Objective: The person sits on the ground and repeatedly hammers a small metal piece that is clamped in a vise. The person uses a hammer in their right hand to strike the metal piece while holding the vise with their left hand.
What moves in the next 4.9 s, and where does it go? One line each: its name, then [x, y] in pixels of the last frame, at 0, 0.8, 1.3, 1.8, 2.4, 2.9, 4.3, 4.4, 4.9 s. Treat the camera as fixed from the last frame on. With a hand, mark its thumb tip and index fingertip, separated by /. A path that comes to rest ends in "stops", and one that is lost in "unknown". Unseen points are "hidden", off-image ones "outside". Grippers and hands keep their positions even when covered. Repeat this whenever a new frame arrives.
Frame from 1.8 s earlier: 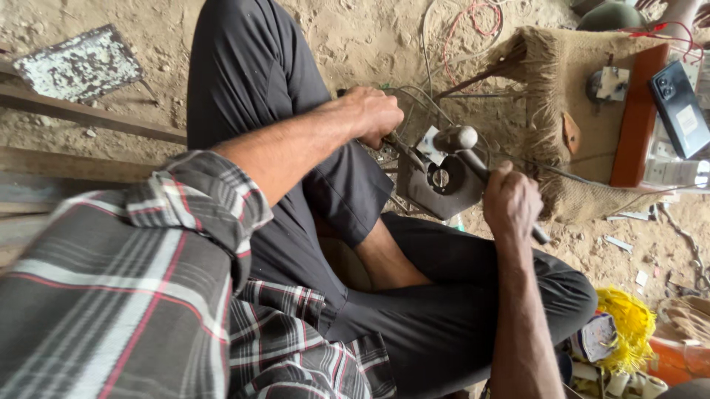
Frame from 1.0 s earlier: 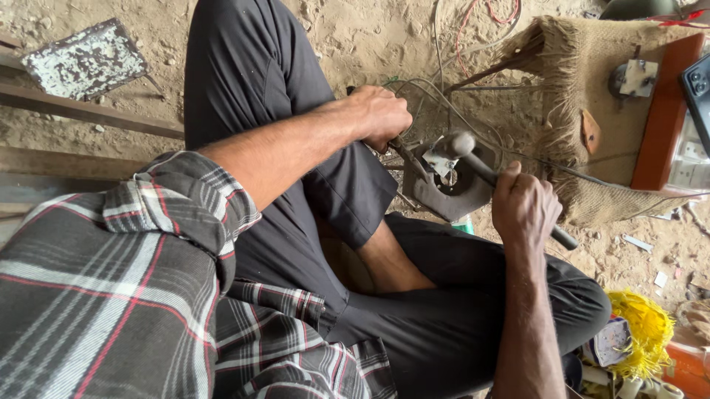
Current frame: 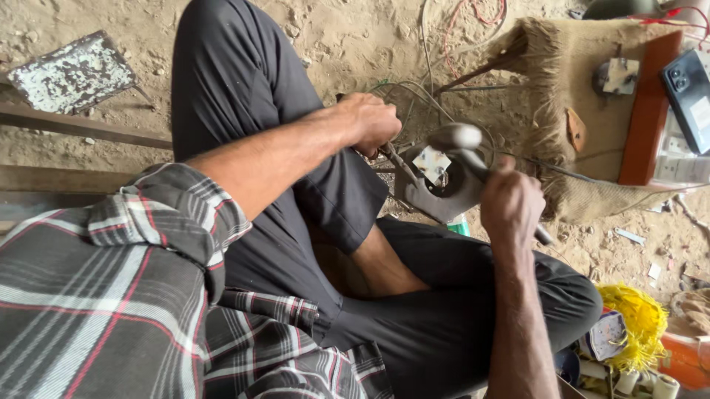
ball-peen hammer: [480, 170] [505, 166] [484, 172] [491, 175] [494, 177] [486, 169] [464, 169] [464, 171] [482, 175]
locking pliers: [389, 152] [383, 146] [389, 145] [386, 140] [388, 142] [385, 142] [371, 144] [369, 142] [358, 136]
caster wheel with square metal plate: [432, 164] [426, 159] [432, 154] [428, 144] [428, 147] [428, 150] [413, 153] [414, 150] [406, 144]
left hand: [370, 147]/[371, 140] [361, 143]/[367, 140] [365, 134]/[364, 133] [360, 130]/[360, 130] [362, 133]/[362, 131] [359, 134]/[359, 133] [356, 151]/[356, 143] [352, 147]/[350, 139] [349, 147]/[360, 138]
right hand: [506, 162]/[499, 190] [527, 168]/[504, 190] [519, 169]/[505, 200] [520, 168]/[512, 198] [523, 168]/[509, 195] [515, 158]/[500, 193] [488, 164]/[480, 193] [488, 166]/[480, 195] [477, 164]/[481, 188]

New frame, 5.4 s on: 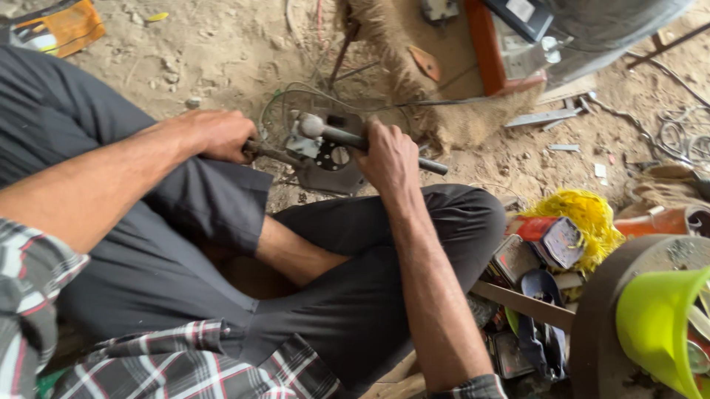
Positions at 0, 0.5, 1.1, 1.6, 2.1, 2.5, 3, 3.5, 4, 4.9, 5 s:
ball-peen hammer: [357, 142] [356, 157] [373, 146] [389, 128] [372, 137] [380, 143] [401, 133] [382, 129] [373, 135] [362, 138] [360, 140]
locking pliers: [256, 147] [274, 149] [280, 146] [278, 148] [278, 149] [280, 137] [284, 140] [280, 143] [278, 153] stops
caster wheel with square metal plate: [304, 141] [320, 137] [319, 137] [321, 140] [320, 141] [321, 124] [324, 129] [320, 130] [320, 148] stops
left hand: [241, 163]/[245, 153] [250, 155]/[251, 149] [254, 153]/[258, 145] [255, 157]/[258, 149] [256, 157]/[260, 148] [252, 146]/[251, 142] [260, 151]/[263, 139] [257, 155]/[260, 146] [259, 159]/[266, 150] [256, 157]/[262, 149] [256, 158]/[260, 148]
right hand: [352, 149]/[370, 136] [361, 153]/[357, 132] [372, 156]/[366, 143] [385, 124]/[380, 124] [378, 143]/[375, 142] [385, 152]/[381, 143] [387, 127]/[389, 132] [375, 131]/[376, 130] [373, 127]/[371, 119] [368, 144]/[364, 120] [361, 147]/[356, 119]

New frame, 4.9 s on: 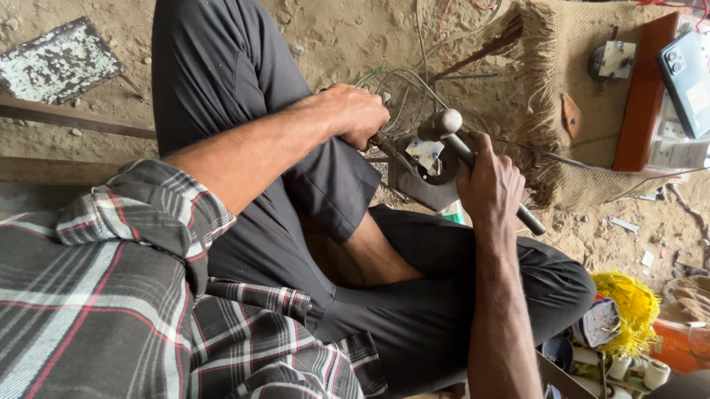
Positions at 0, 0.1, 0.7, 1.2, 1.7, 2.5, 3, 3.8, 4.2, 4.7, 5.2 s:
ball-peen hammer: [467, 157] [467, 160] [467, 159] [495, 149] [478, 152] [464, 162] [475, 158] [482, 158] [458, 162] [474, 157] [472, 159]
caster wheel with square metal plate: [425, 153] [426, 155] [424, 153] [422, 147] [421, 149] [423, 131] [421, 133] [420, 139] [419, 156] [421, 148] [424, 148]
right hand: [471, 165]/[478, 140] [464, 166]/[472, 138] [476, 167]/[473, 162] [495, 146]/[503, 128] [487, 154]/[481, 133] [471, 164]/[471, 128] [468, 148]/[479, 128] [490, 154]/[480, 136] [469, 162]/[477, 120] [485, 160]/[476, 138] [470, 150]/[478, 124]

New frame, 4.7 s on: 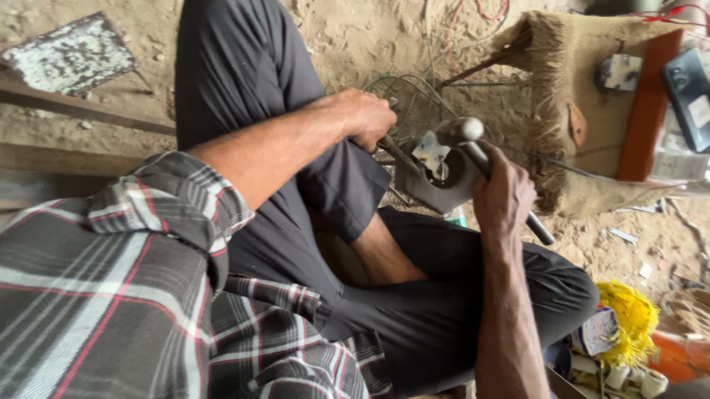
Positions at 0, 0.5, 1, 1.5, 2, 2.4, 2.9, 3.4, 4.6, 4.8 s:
ball-peen hammer: [483, 163] [480, 165] [488, 158] [492, 166] [495, 163] [487, 164] [489, 162] [485, 158] [499, 165] [503, 163]
caster wheel with square metal plate: [430, 153] [433, 153] [438, 144] [431, 135] [432, 139] [432, 145] [434, 151] [432, 148] stops
right hand: [494, 166]/[485, 144] [479, 156]/[488, 131] [476, 151]/[494, 129] [497, 161]/[499, 136] [499, 152]/[500, 155] [487, 157]/[489, 152] [485, 158]/[491, 151] [477, 153]/[484, 157] [499, 163]/[506, 139] [512, 169]/[516, 139]

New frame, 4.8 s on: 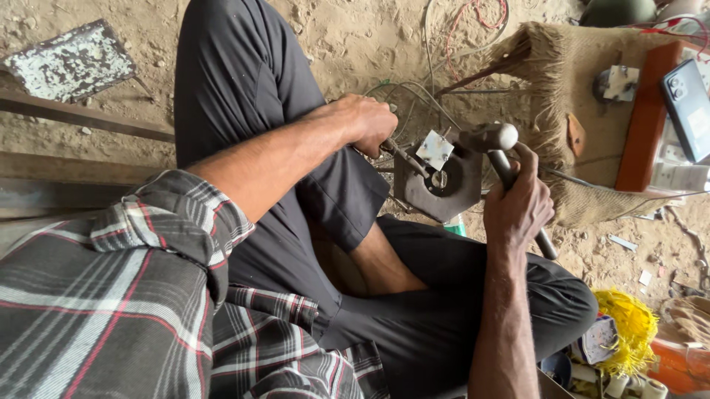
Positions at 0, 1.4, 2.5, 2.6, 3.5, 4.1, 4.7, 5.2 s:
ball-peen hammer: [505, 172] [506, 170] [479, 177] [494, 175] [490, 171] [485, 169] [484, 173] [499, 174]
right hand: [514, 177]/[518, 148] [519, 164]/[513, 161] [493, 179]/[486, 167] [509, 167]/[503, 157] [484, 161]/[494, 154] [489, 162]/[494, 161] [478, 164]/[484, 161] [501, 167]/[504, 154]

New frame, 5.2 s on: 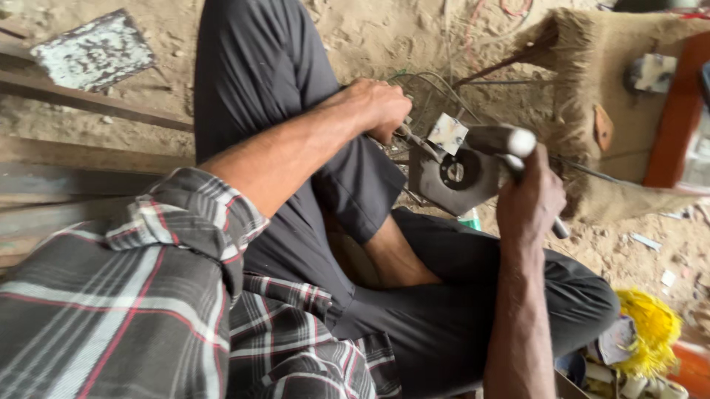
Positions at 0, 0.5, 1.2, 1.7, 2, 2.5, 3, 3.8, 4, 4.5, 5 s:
ball-peen hammer: [516, 167] [502, 195] [504, 205] [494, 219] [495, 206] [507, 207] [501, 203] [499, 201] [491, 193] [530, 181] [498, 168]
locking pliers: [404, 132] [421, 97] [392, 117] outside [432, 20] [583, 98] [588, 99] [548, 71] [475, 76] [400, 100] [388, 111]
caster wheel with square metal plate: [447, 134] [470, 69] hidden hidden hidden hidden hidden hidden hidden hidden hidden
caster wheel with square metal plate: [651, 73] [651, 73] [651, 73] [651, 73] [651, 73] [651, 73] [651, 73] [638, 58] [563, 79] [462, 126] [446, 146]
left hand: [379, 137]/[383, 123] [413, 120]/[402, 118] [410, 115]/[403, 125] outside [447, 13]/[442, 13] [574, 103]/[562, 98] [582, 102]/[575, 104] [525, 92]/[513, 85] [448, 92]/[448, 82] [378, 112]/[395, 92] [365, 121]/[362, 115]
right hand: [518, 160]/[521, 147] [500, 197]/[514, 152] [488, 210]/[509, 176] [485, 226]/[497, 190] [486, 215]/[511, 177] [494, 213]/[518, 180] [491, 208]/[516, 179] [505, 177]/[523, 189] [501, 179]/[513, 213] [553, 177]/[543, 205] [526, 162]/[513, 192]

